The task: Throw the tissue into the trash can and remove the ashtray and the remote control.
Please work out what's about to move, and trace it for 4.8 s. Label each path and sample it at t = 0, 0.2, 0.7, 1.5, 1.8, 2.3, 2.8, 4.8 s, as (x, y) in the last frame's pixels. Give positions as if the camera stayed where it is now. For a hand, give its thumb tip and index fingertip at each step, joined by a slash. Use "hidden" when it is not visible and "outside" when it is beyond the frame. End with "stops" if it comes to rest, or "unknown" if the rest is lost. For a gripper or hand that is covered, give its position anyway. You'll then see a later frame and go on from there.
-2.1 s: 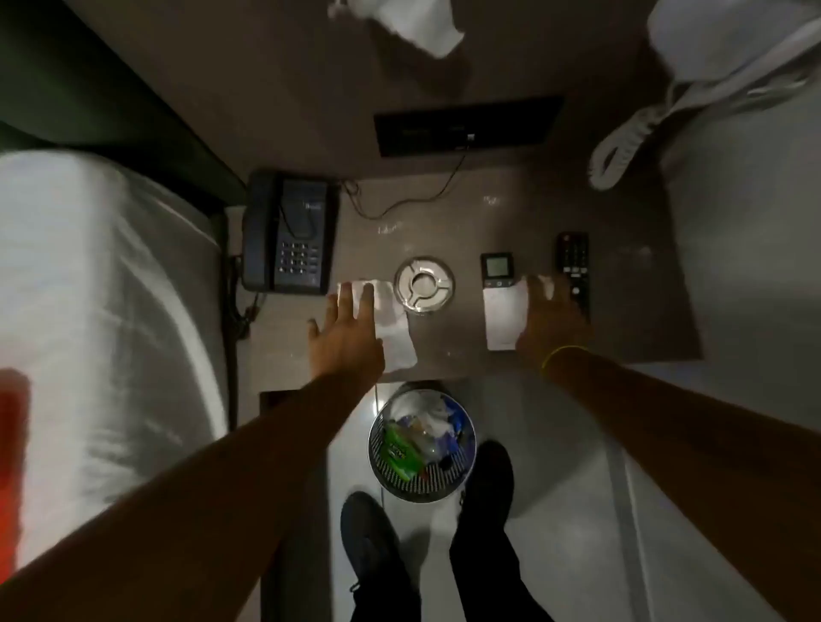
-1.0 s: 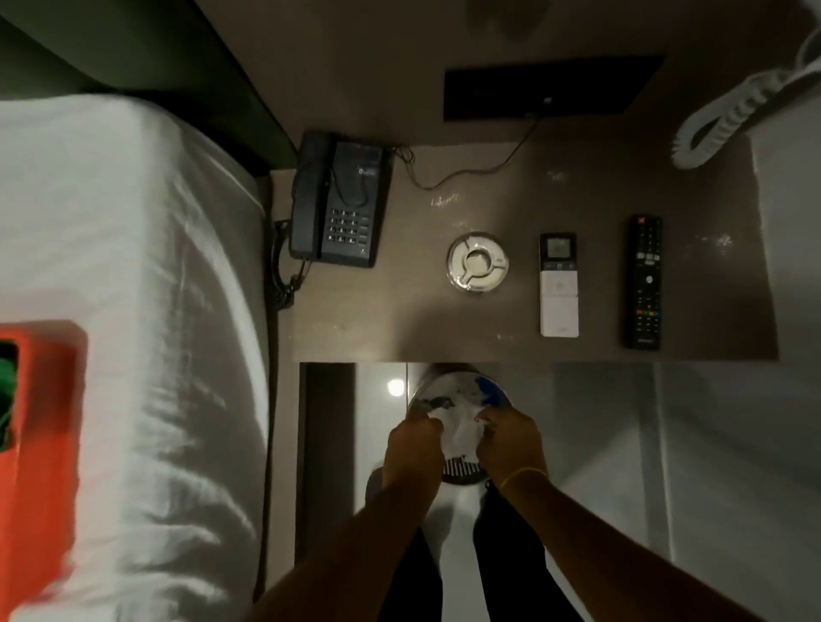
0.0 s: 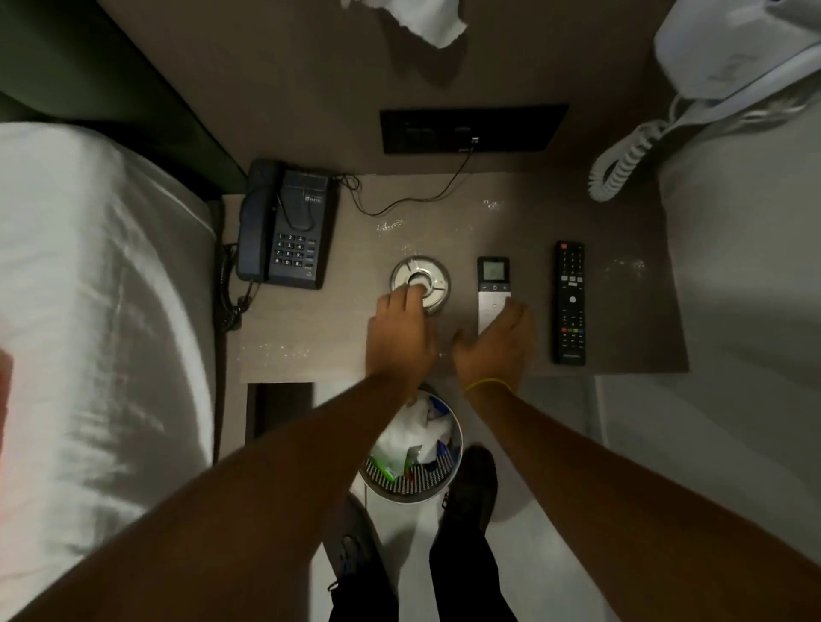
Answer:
round metal ashtray: (419, 282) (421, 281) (391, 278) outside outside outside stops
white air conditioner remote: (494, 296) (494, 294) (469, 284) outside outside outside stops
black TV remote: (570, 303) (570, 303) (570, 303) (570, 303) (570, 303) (570, 303) (558, 302) outside
left hand: (426, 328)/(419, 292) (444, 328)/(435, 265) (419, 307)/(380, 247) (0, 300)/outside (12, 299)/outside (297, 247)/(263, 154) (482, 344)/(478, 286) unknown
right hand: (458, 334)/(505, 307) (465, 322)/(507, 305) (452, 312)/(483, 287) outside outside (399, 248)/(424, 184) (543, 338)/(577, 313) outside

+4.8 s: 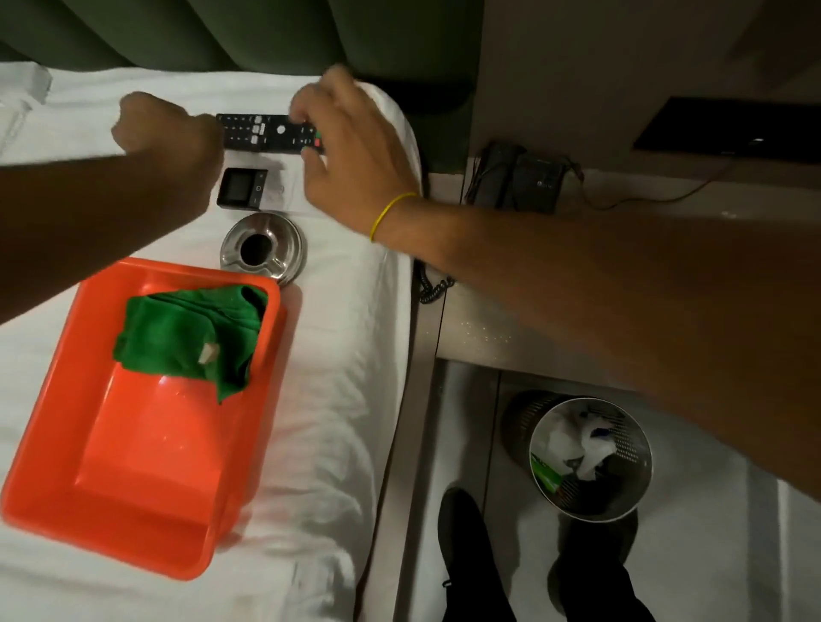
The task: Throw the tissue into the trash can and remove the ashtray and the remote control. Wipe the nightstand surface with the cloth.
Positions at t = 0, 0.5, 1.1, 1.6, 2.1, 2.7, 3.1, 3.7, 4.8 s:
green cloth: (195, 335) (201, 331) (503, 276) (559, 281) (537, 355) (597, 335) (737, 234) (736, 270) outside
right hand: (322, 160)/(307, 126) (229, 378)/(221, 355) (470, 365)/(475, 291) (549, 325)/(546, 308) (539, 393)/(501, 349) (581, 382)/(559, 329) (688, 232)/(719, 205) (701, 306)/(706, 254) outside

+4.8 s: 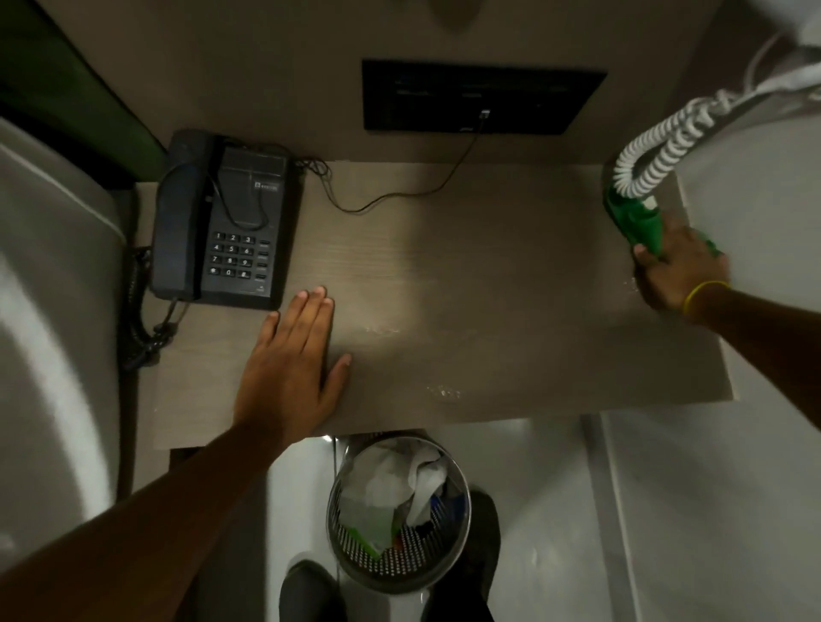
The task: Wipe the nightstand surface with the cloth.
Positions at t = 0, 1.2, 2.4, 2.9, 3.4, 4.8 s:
green cloth: (654, 231) (574, 356) (405, 328) (661, 286) (449, 342) (411, 402)
left hand: (345, 351)/(322, 296) (346, 350)/(322, 296) (341, 355)/(317, 297) (344, 355)/(322, 297) (337, 352)/(316, 294) (358, 313)/(380, 333)
right hand: (643, 243)/(671, 216) (535, 371)/(575, 329) (381, 360)/(376, 295) (634, 309)/(647, 266) (439, 385)/(414, 328) (424, 359)/(404, 366)

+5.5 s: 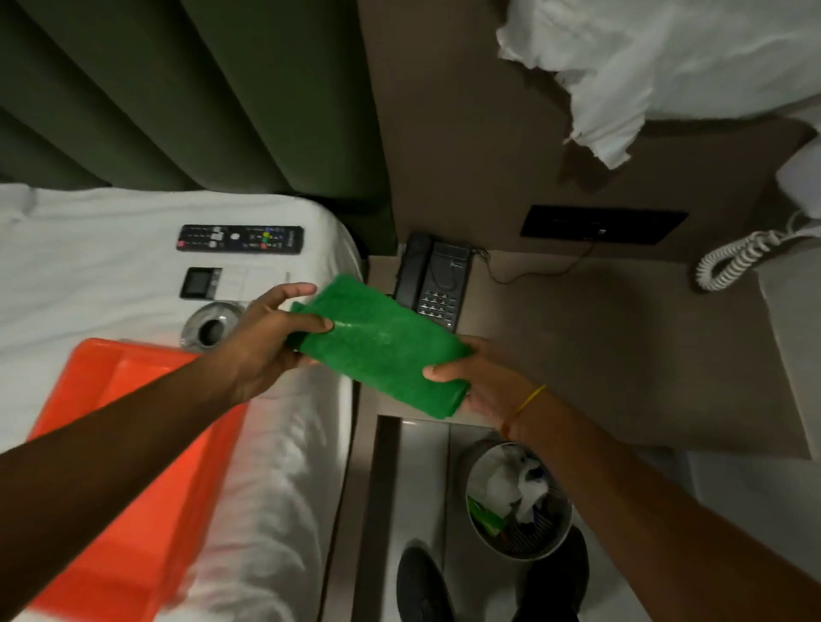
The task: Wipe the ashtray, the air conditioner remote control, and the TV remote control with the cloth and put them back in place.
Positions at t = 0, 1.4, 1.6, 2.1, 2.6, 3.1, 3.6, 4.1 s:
round metal ashtray: (214, 330) (221, 318) (225, 319) (340, 351) (483, 390) (540, 390) (533, 381) (542, 345)
green cloth: (381, 346) (235, 374) (294, 365) (382, 337) (461, 349) (500, 338) (554, 367) (595, 457)
left hand: (328, 331)/(320, 292) (214, 327)/(215, 317) (230, 321)/(218, 299) (375, 317)/(397, 306) (475, 339)/(498, 336) (527, 341)/(557, 353) (525, 346)/(555, 353) (536, 333)/(530, 349)
right hand: (418, 379)/(412, 352) (225, 381)/(225, 357) (283, 364)/(272, 349) (410, 361)/(383, 324) (507, 365)/(477, 320) (556, 369)/(526, 319) (612, 397)/(577, 347) (638, 503)/(611, 465)

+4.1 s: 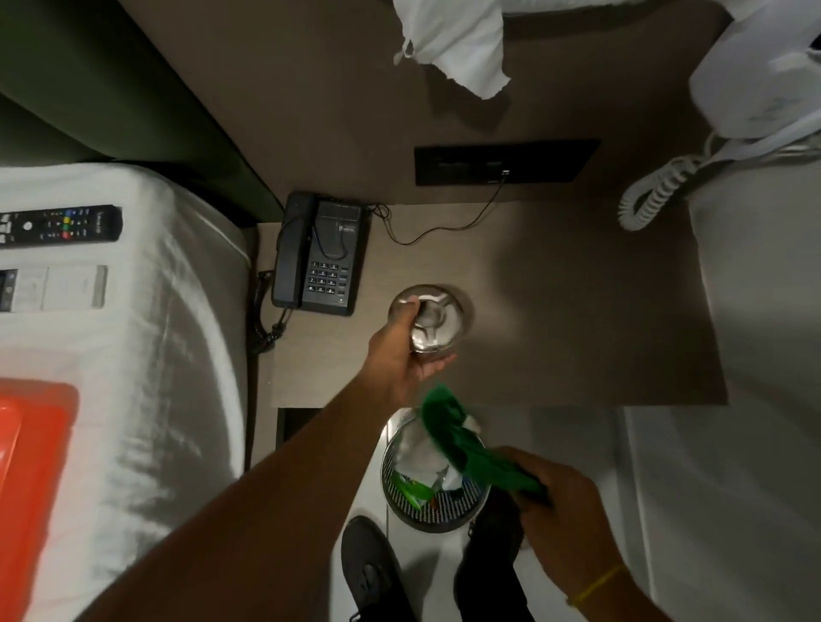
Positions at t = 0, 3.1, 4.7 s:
round metal ashtray: (427, 319) (447, 326) (447, 326)
white air conditioner remote: (39, 289) (387, 315) (524, 324)
green cloth: (472, 449) (381, 351) (556, 404)
left hand: (420, 305)/(425, 320) (413, 333)/(407, 356) (506, 334)/(523, 342)
right hand: (518, 492)/(482, 461) (432, 378)/(409, 334) (581, 427)/(547, 401)

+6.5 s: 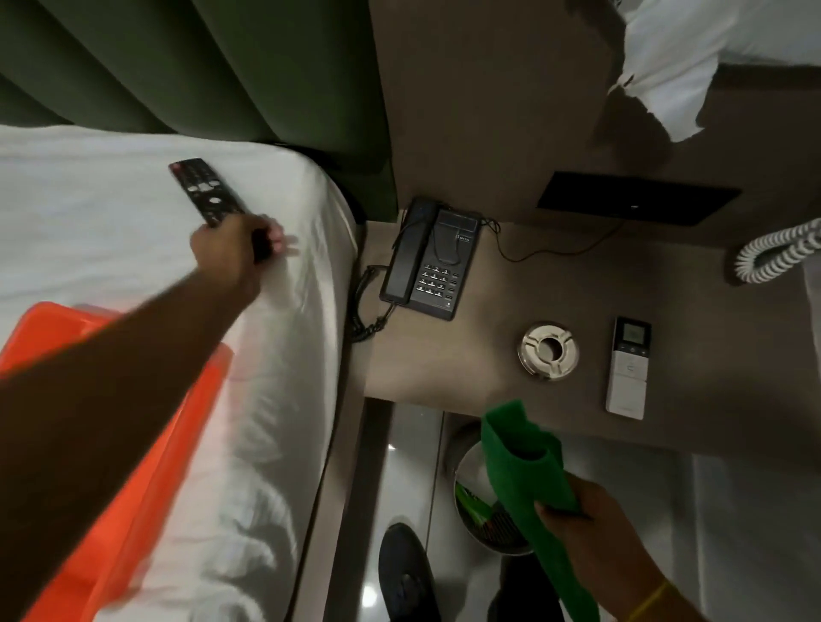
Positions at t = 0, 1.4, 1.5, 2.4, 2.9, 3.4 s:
black TV remote: (222, 209) (503, 379) (527, 394) (625, 368) (689, 377) (709, 373)
green cloth: (536, 494) (479, 360) (484, 325) (702, 568) (776, 575) (742, 529)
right hand: (533, 514)/(522, 501) (533, 380)/(508, 353) (532, 345)/(519, 336) (690, 571)/(691, 550) (760, 561)/(764, 546) (728, 509)/(715, 471)

